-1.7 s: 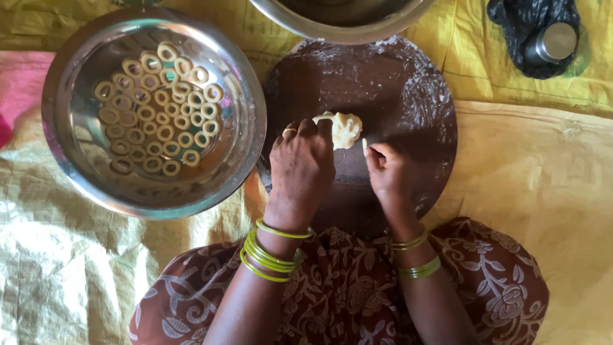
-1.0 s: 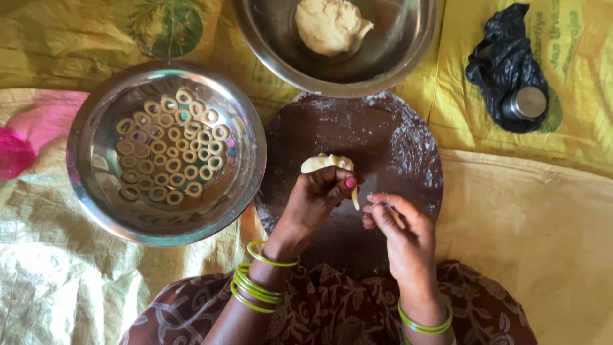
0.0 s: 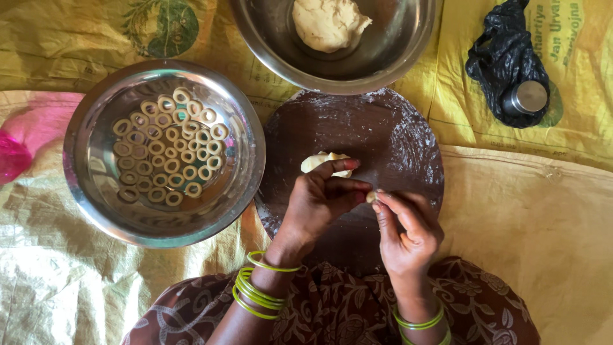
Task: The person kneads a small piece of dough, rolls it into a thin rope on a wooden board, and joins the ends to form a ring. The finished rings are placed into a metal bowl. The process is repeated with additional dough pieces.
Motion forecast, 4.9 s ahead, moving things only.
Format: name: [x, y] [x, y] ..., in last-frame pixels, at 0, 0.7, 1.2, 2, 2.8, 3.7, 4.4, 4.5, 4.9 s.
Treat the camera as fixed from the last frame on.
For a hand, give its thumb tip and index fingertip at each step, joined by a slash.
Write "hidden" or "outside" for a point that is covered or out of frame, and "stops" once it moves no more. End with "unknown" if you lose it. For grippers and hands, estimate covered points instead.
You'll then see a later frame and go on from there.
small thin dough strip: [372, 197] [394, 225] hidden hidden hidden hidden hidden hidden hidden
pale working dough piece: [327, 163] [327, 163] [327, 163] [327, 163] hidden [343, 162] [341, 128] [334, 139] [364, 177]
left hand: [362, 197]/[356, 165] [319, 171]/[322, 153] [297, 172]/[301, 146] [294, 169]/[287, 147] [319, 173]/[313, 164] [298, 179]/[292, 168] [306, 181]/[302, 171] [303, 183]/[299, 172] [317, 209]/[310, 199]
right hand: [378, 200]/[382, 190] [405, 239]/[423, 218] outside [347, 209]/[346, 202] [296, 120]/[321, 119] [354, 186]/[367, 167] [294, 118]/[317, 105] [296, 134]/[319, 109] [348, 209]/[366, 183]

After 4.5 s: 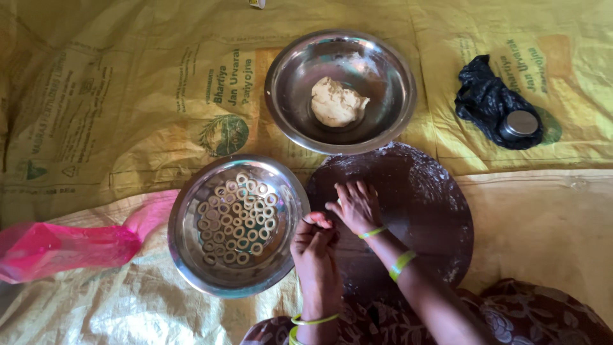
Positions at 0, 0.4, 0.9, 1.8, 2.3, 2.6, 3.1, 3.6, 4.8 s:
pale working dough piece: [355, 201] [386, 225] [384, 230] [380, 238] [383, 206] [384, 190] [388, 235] hidden [406, 251]
left hand: [329, 226]/[323, 219] [337, 237]/[329, 229] [339, 243]/[332, 234] [323, 240]/[311, 225] [324, 263]/[304, 228] [302, 279]/[284, 240] [290, 270]/[266, 234] [284, 260]/[265, 229] [338, 295]/[321, 247]
right hand: [328, 204]/[339, 183] [383, 253]/[390, 228] [323, 202]/[345, 197] [372, 280]/[381, 239] [341, 217]/[368, 192] [371, 174]/[391, 140] [395, 202]/[397, 185] [321, 201]/[341, 173] [393, 274]/[392, 261]

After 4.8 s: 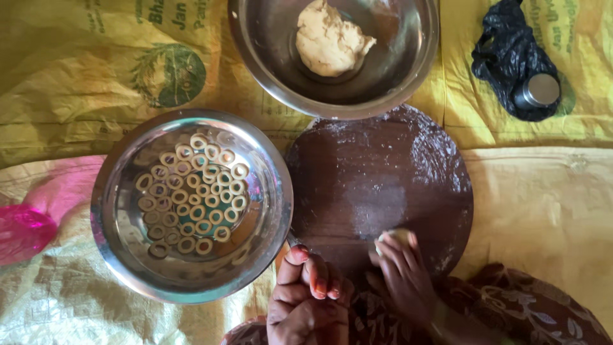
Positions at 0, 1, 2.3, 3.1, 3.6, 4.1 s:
pale working dough piece: [394, 240] [408, 198] [373, 212] [383, 252] [379, 246] [401, 260]
left hand: [325, 317]/[303, 253] [294, 318]/[264, 266] [294, 330]/[272, 277] [307, 262]/[290, 237] [379, 264]/[381, 244] [379, 260]/[380, 246]
right hand: [370, 258]/[372, 245] [396, 159]/[418, 124] [365, 208]/[395, 174] [352, 296]/[388, 248] [383, 261]/[393, 233] [396, 273]/[397, 247]

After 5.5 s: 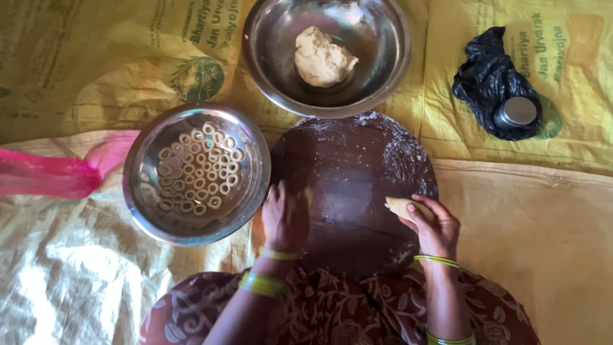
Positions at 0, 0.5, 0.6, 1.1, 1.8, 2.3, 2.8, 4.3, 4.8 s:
pale working dough piece: [406, 208] [394, 213] [390, 208] [368, 215] [371, 217] [405, 213] [378, 207] [375, 184] [362, 214]
small stubby dough lump: [306, 196] [281, 151] [284, 149] [288, 154] [288, 154] [285, 156] [290, 154] [283, 155] [283, 155]
left hand: [304, 195]/[291, 192] [320, 165]/[288, 137] [323, 164]/[286, 135] [366, 238]/[361, 198] [363, 217]/[359, 203] [283, 156]/[275, 143] [308, 179]/[283, 145] [288, 177]/[287, 160] [290, 179]/[289, 163]
right hand: [408, 206]/[412, 198] [425, 201]/[397, 198] [422, 196]/[395, 194] [380, 221]/[369, 202] [382, 221]/[375, 208] [417, 207]/[411, 203] [394, 206]/[387, 198] [366, 141]/[401, 119] [343, 155]/[379, 132]

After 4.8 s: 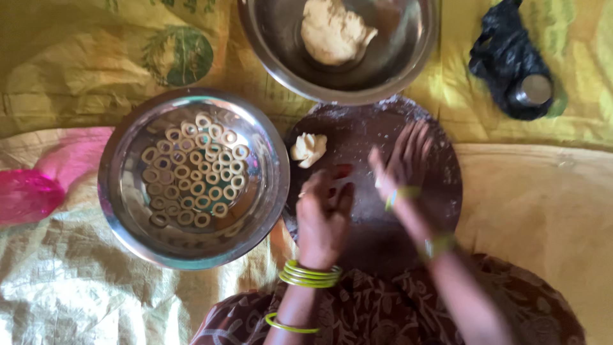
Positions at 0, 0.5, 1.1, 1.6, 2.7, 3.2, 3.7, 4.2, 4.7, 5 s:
pale working dough piece: [396, 212] [385, 247] [385, 239] [387, 182] [382, 242] [390, 176] [374, 183] [372, 187] [375, 186] [393, 170]
left hand: [350, 188]/[347, 169] [360, 196]/[358, 176] [357, 197]/[350, 174] [349, 199]/[345, 183] [351, 196]/[354, 172] [340, 197]/[344, 170] [343, 191]/[348, 170] stops
right hand: [373, 147]/[414, 122] [353, 250]/[370, 227] [350, 243]/[369, 214] [363, 134]/[398, 110] [339, 259]/[342, 237] [382, 146]/[405, 120] [367, 184]/[388, 157] [356, 189]/[378, 157] [375, 186]/[399, 160] [403, 132]/[433, 114]

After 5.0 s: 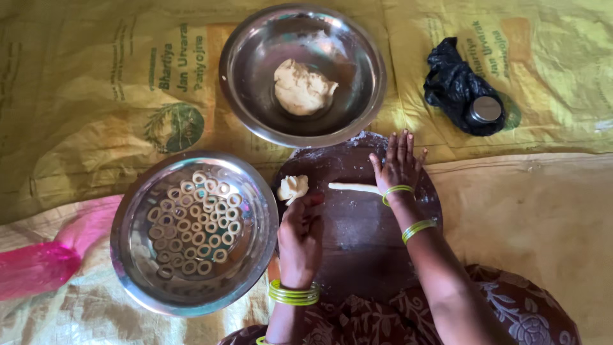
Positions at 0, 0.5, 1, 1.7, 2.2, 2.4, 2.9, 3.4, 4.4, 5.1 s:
pale working dough piece: [372, 189] [365, 234] [370, 198] [374, 229] [368, 218] [370, 202] [368, 235] [372, 238] [378, 249] [376, 235]
left hand: [317, 218]/[317, 198] [313, 218]/[313, 203] [315, 222]/[317, 202] [310, 227]/[310, 210] [304, 221]/[305, 196] [305, 218]/[307, 193] [303, 214]/[300, 201] [302, 218]/[300, 198] [303, 219]/[303, 199] [301, 215]/[296, 195]
right hand: [372, 153]/[396, 132] [364, 252]/[379, 226] [389, 165]/[413, 150] [389, 233]/[406, 212] [361, 195]/[379, 168] [356, 164]/[375, 135] [347, 242]/[356, 204] [335, 247]/[354, 213] [333, 277]/[351, 241] [321, 255]/[327, 217]

